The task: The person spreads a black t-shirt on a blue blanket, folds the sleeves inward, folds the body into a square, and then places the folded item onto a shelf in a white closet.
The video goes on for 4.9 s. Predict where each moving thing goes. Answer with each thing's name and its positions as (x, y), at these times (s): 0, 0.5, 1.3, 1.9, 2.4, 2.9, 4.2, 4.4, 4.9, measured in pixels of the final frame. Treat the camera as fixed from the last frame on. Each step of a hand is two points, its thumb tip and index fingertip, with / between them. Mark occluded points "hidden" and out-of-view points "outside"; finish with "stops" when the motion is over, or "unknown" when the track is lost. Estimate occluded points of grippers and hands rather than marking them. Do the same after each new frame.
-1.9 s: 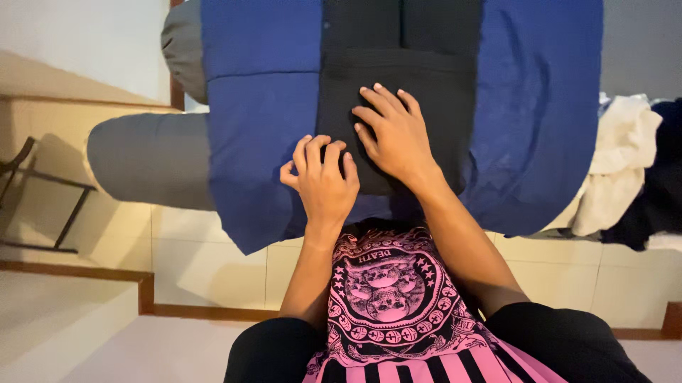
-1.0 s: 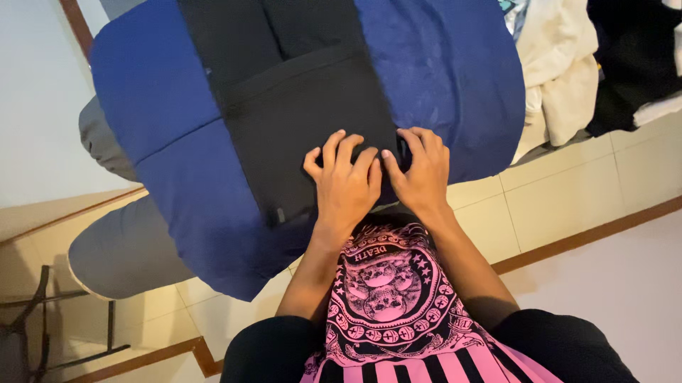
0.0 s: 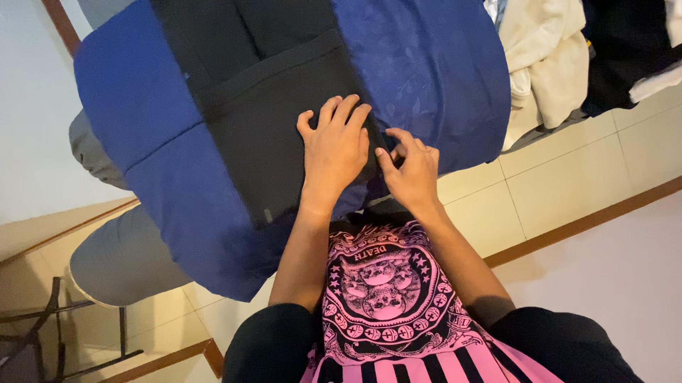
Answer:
left hand: (364, 132)/(365, 106) (355, 132)/(360, 110) (276, 124)/(255, 91) (253, 104)/(229, 73) (268, 121)/(245, 89) (282, 152)/(259, 123) (297, 211)/(292, 184) (300, 214)/(299, 193) (303, 229)/(294, 206)
right hand: (378, 152)/(388, 132) (374, 148)/(374, 115) (294, 105)/(276, 73) (299, 90)/(290, 51) (300, 97)/(289, 62) (314, 129)/(314, 95) (364, 181)/(335, 158) (367, 187)/(341, 166) (377, 194)/(348, 175)

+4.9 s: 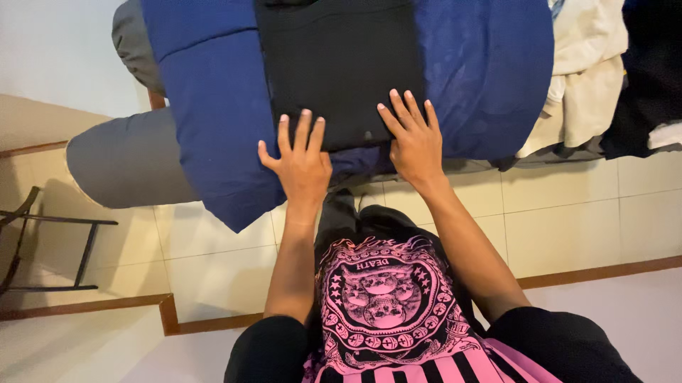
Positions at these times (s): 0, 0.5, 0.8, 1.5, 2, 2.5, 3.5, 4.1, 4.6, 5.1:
black printed t-shirt: (339, 48) (340, 47) (340, 46) (340, 33) (340, 0) outside outside outside stops
left hand: (320, 150)/(320, 120) (290, 154)/(292, 115) (290, 153)/(293, 128) (281, 112)/(276, 103) outside outside outside outside outside outside
right hand: (402, 136)/(381, 105) (410, 138)/(398, 114) (411, 135)/(402, 115) (426, 88)/(432, 82) outside outside outside outside outside outside

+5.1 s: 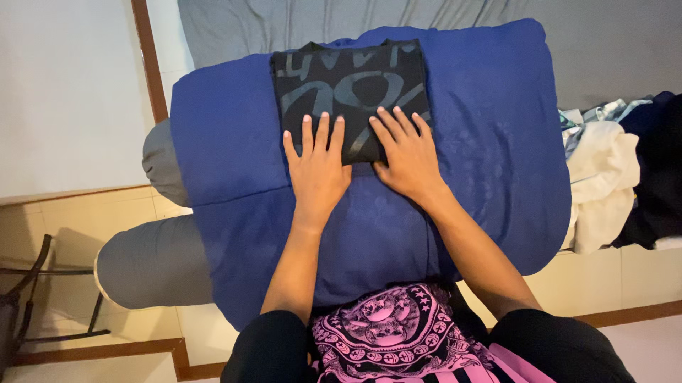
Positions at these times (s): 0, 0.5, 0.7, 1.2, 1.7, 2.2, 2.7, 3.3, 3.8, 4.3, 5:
black printed t-shirt: (352, 104) (357, 121) (363, 153) (365, 218) (370, 222) (370, 222) (375, 216) (376, 210) (365, 209) stops
left hand: (345, 164)/(339, 119) (332, 174)/(335, 138) (339, 208)/(346, 170) (348, 278)/(363, 247) (340, 231)/(333, 220) (318, 169)/(301, 144) (318, 172)/(313, 165) (319, 172)/(315, 163) (351, 143)/(342, 117) (349, 129)/(338, 95) (327, 157)/(317, 138)
right hand: (378, 165)/(373, 119) (402, 170)/(386, 128) (408, 203)/(390, 160) (413, 271)/(388, 238) (399, 280)/(395, 234) (418, 141)/(424, 121) (422, 150)/(430, 139) (417, 146)/(426, 136) (376, 136)/(377, 116) (361, 119)/(363, 88) (391, 152)/(396, 135)

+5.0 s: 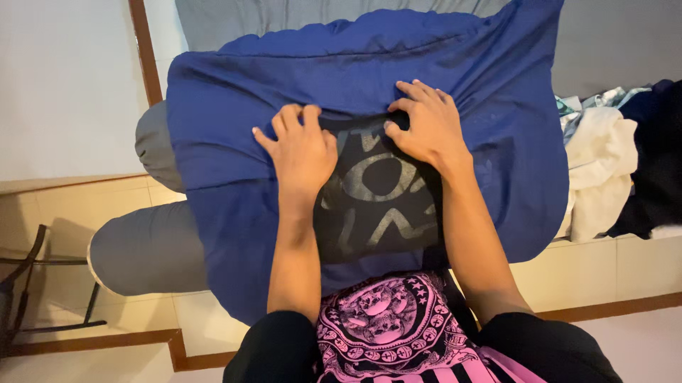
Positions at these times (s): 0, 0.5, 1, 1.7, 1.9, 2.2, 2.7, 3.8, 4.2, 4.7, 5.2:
black printed t-shirt: (364, 188) (367, 187) (372, 164) (372, 42) (377, 59) (370, 131) (364, 179) (363, 193) stops
left hand: (323, 133)/(314, 112) (314, 164)/(293, 120) (313, 130)/(306, 114) (294, 43)/(287, 17) (312, 97)/(302, 76) (322, 180)/(320, 172) (322, 246)/(327, 235) (362, 177)/(355, 138) (357, 166)/(344, 132) (335, 162)/(315, 131) (329, 160)/(304, 132)
right hand: (389, 128)/(394, 111) (408, 145)/(416, 111) (414, 112)/(419, 95) (457, 7)/outside (463, 63)/(470, 42) (456, 152)/(464, 142) (443, 226)/(450, 207) (361, 162)/(358, 135) (356, 161)/(351, 134) (367, 142)/(371, 120) (373, 148)/(384, 115)

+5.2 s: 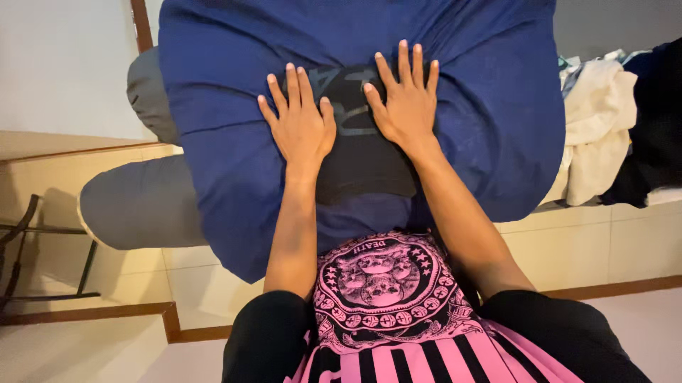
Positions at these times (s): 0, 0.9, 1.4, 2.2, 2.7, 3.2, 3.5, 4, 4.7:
black printed t-shirt: (354, 133) (354, 133) (354, 133) (359, 142) (362, 155) (414, 175) (470, 219) (527, 254) (520, 251)
left hand: (324, 104)/(300, 72) (338, 163)/(319, 129) (338, 130)/(320, 95) (332, 114)/(319, 86) (332, 127)/(330, 110) (394, 144)/(401, 126) (459, 195)/(473, 185) (494, 241)/(518, 235) (489, 232)/(505, 222)
right hand: (369, 90)/(381, 57) (370, 160)/(373, 128) (372, 122)/(375, 87) (374, 114)/(373, 84) (386, 126)/(387, 105) (443, 163)/(457, 143) (494, 221)/(516, 209) (538, 278)/(557, 268) (543, 268)/(561, 267)

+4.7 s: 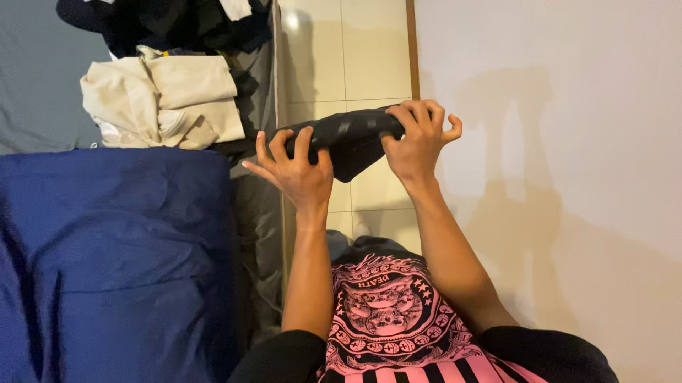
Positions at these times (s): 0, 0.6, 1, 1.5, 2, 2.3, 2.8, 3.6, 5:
black printed t-shirt: (350, 136) (349, 141) (350, 143) (346, 137) (350, 142) (348, 139) (345, 144) (341, 143) (324, 134)
left hand: (318, 146)/(312, 129) (319, 145)/(311, 131) (317, 152)/(309, 136) (317, 149)/(307, 131) (321, 150)/(313, 132) (319, 149)/(311, 131) (313, 149)/(307, 133) (311, 147)/(303, 132) (286, 142)/(275, 130)
right hand: (387, 129)/(388, 116) (388, 132)/(388, 119) (386, 134)/(384, 121) (381, 130)/(380, 117) (389, 134)/(386, 123) (385, 133)/(383, 120) (381, 134)/(379, 122) (379, 131)/(378, 118) (365, 121)/(363, 108)

